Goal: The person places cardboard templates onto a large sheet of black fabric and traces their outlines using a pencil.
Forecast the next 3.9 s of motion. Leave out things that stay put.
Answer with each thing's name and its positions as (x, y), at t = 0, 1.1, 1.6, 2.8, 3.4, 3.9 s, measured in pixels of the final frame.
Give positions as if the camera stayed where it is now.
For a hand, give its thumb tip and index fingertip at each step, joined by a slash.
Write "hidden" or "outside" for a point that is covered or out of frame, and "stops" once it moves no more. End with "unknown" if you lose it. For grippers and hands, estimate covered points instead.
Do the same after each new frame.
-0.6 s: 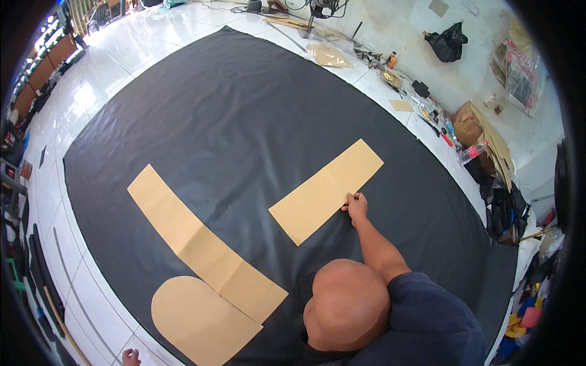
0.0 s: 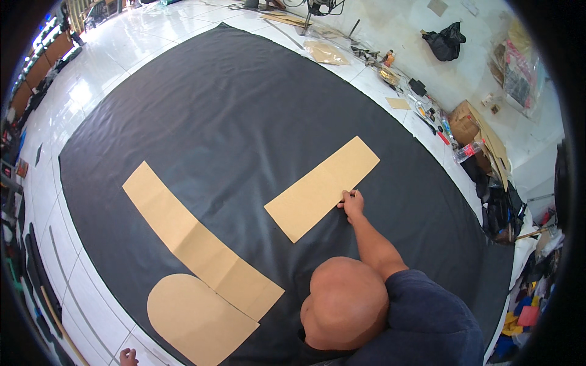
left hand: (133, 348)/(128, 346) (134, 351)/(129, 351) (134, 352)/(130, 352) (133, 354)/(130, 353) (128, 351)/(125, 350) (166, 346)/(157, 342)
right hand: (344, 191)/(346, 193) (346, 189)/(347, 191) (346, 189)/(348, 191) (345, 191)/(347, 193) (348, 186)/(351, 191) outside

